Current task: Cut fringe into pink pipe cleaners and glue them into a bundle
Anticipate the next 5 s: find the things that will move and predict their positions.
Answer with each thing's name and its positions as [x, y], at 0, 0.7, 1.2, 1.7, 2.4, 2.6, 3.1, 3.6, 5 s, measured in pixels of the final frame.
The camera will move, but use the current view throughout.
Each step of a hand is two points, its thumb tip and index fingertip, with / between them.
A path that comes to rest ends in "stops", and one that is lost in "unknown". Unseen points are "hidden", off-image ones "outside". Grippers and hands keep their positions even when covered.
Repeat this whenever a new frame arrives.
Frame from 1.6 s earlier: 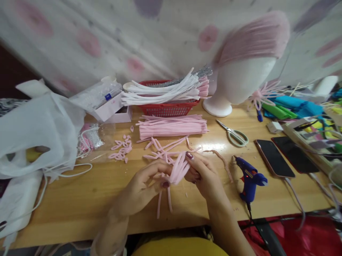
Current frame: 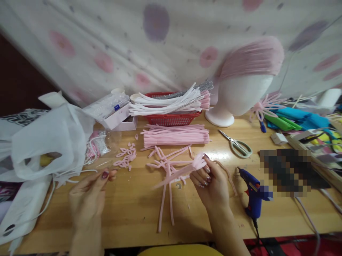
folded pink pipe cleaner bundle: [196, 165] [210, 181] [192, 191] [181, 195] [179, 186] [181, 181] [184, 181] [189, 196] [176, 201]
left hand: [111, 171]/[102, 172] [104, 176]/[103, 183] [150, 178]/[148, 174] [139, 175]/[143, 179] [143, 178]/[145, 165] [146, 179]/[150, 176] [180, 200]/[185, 203] [166, 175]/[168, 180] [167, 185]/[162, 198]
right hand: [204, 157]/[210, 174] [215, 164]/[220, 178] [198, 172]/[205, 189] [184, 176]/[194, 192] [185, 171]/[194, 186] [187, 168]/[195, 183] [192, 167]/[195, 181] [195, 175]/[202, 190] [191, 213]/[184, 217]

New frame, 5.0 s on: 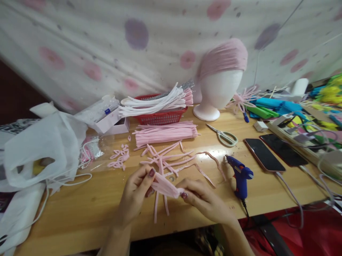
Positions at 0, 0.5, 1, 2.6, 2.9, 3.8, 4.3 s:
folded pink pipe cleaner bundle: [165, 186] [129, 192] [127, 185] [151, 188] [162, 187] [161, 180] [163, 179]
left hand: [154, 171]/[152, 186] [121, 172]/[113, 189] [115, 181]/[115, 187] [133, 186]/[131, 190] [148, 175]/[145, 182] [152, 172]/[152, 176] [154, 173]/[153, 176]
right hand: [179, 194]/[174, 201] [192, 197]/[182, 192] [197, 182]/[193, 181] [222, 227]/[201, 208] [178, 201]/[169, 180] [180, 179]/[179, 182] [174, 181]/[172, 178]

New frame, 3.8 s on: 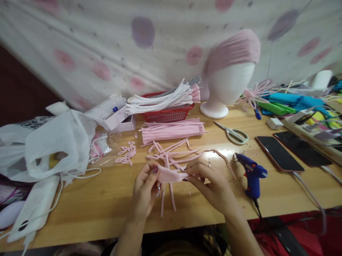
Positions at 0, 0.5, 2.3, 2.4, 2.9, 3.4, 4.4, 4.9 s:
folded pink pipe cleaner bundle: [169, 176] [170, 175] [156, 170] [152, 169] [143, 167] [160, 172] [170, 172] [168, 171]
blue hot glue gun: [252, 171] [252, 171] hidden [257, 170] [264, 169] [245, 177] [223, 182] [224, 184]
left hand: [160, 167]/[159, 171] [161, 168]/[160, 172] [147, 164]/[147, 167] [144, 164]/[144, 167] [132, 161]/[135, 162] [156, 161]/[158, 164] [168, 153]/[173, 162] [165, 153]/[171, 161]
right hand: [187, 175]/[186, 178] [182, 177]/[180, 174] unknown

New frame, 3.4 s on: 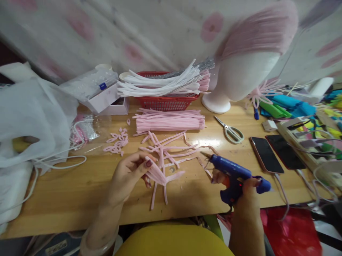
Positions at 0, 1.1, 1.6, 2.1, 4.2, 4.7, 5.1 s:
folded pink pipe cleaner bundle: [157, 174] [169, 175] [166, 174] [165, 175] [151, 180] [158, 191] [162, 190]
blue hot glue gun: [235, 176] [216, 182] [216, 183] [218, 185] [226, 199] [226, 205] [227, 203]
left hand: [154, 162]/[154, 163] [170, 155]/[172, 162] [165, 154]/[169, 160] [164, 155]/[168, 161] [139, 169]/[141, 169] [146, 188]/[149, 187] [150, 191]/[154, 187]
right hand: [237, 180]/[211, 178] [238, 188]/[202, 191] [237, 192]/[210, 200] [243, 197]/[201, 191] [260, 219]/[208, 208] [264, 231]/[210, 217] [269, 232]/[213, 213]

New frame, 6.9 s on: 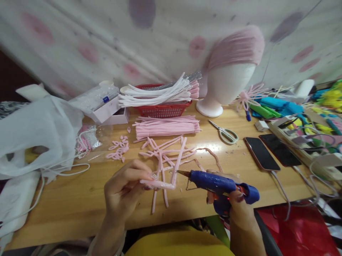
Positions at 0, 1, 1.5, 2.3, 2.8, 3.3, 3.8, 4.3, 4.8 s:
folded pink pipe cleaner bundle: [160, 184] [155, 190] [160, 191] [119, 175] [118, 175] [125, 174] [148, 174] [150, 170] [165, 175]
blue hot glue gun: [221, 186] [219, 192] [225, 202] [255, 174] stops
bent pink pipe cleaner: [184, 157] [184, 157] [184, 157] [184, 157] [170, 158] [191, 180] [187, 171] [203, 176] [196, 208]
left hand: [149, 185]/[154, 183] [142, 191]/[150, 187] [148, 189]/[151, 188] [108, 175]/[103, 175] [105, 176]/[104, 173] [111, 172]/[113, 168] [143, 162]/[145, 160] [145, 153]/[150, 150] [171, 158]/[171, 161]
right hand: [238, 194]/[209, 198] [240, 205]/[206, 201] [217, 214]/[211, 198] [271, 167]/[269, 166] [168, 169]/[159, 166] [216, 175]/[207, 175] [204, 149]/[199, 164] [213, 158]/[200, 153] [186, 157]/[186, 155]

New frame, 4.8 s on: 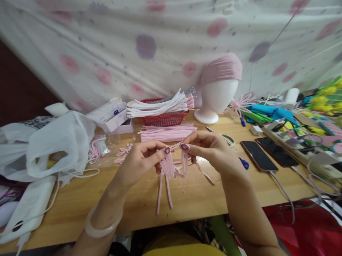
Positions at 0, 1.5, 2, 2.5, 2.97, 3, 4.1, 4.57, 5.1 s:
folded pink pipe cleaner bundle: [167, 164] [161, 168] [172, 168] [174, 170] [175, 165] [176, 165] [165, 155] [157, 156] [159, 150]
bent pink pipe cleaner: [185, 165] [177, 154] [185, 163] [183, 165] [181, 158] [181, 159] [175, 158] [178, 157] [182, 147]
left hand: [171, 151]/[172, 154] [157, 157]/[162, 160] [174, 153]/[176, 158] [175, 155]/[177, 159] [166, 158]/[171, 155] [167, 161]/[172, 156] [235, 218]/[212, 242] [209, 195]/[195, 237] [199, 187]/[206, 218]
right hand: [182, 148]/[183, 149] [179, 146]/[181, 147] [181, 150]/[182, 150] [180, 151]/[180, 151] [187, 156]/[189, 156] [188, 156]/[189, 157] [176, 156]/[178, 158] [172, 153]/[174, 155] [180, 142]/[181, 147]

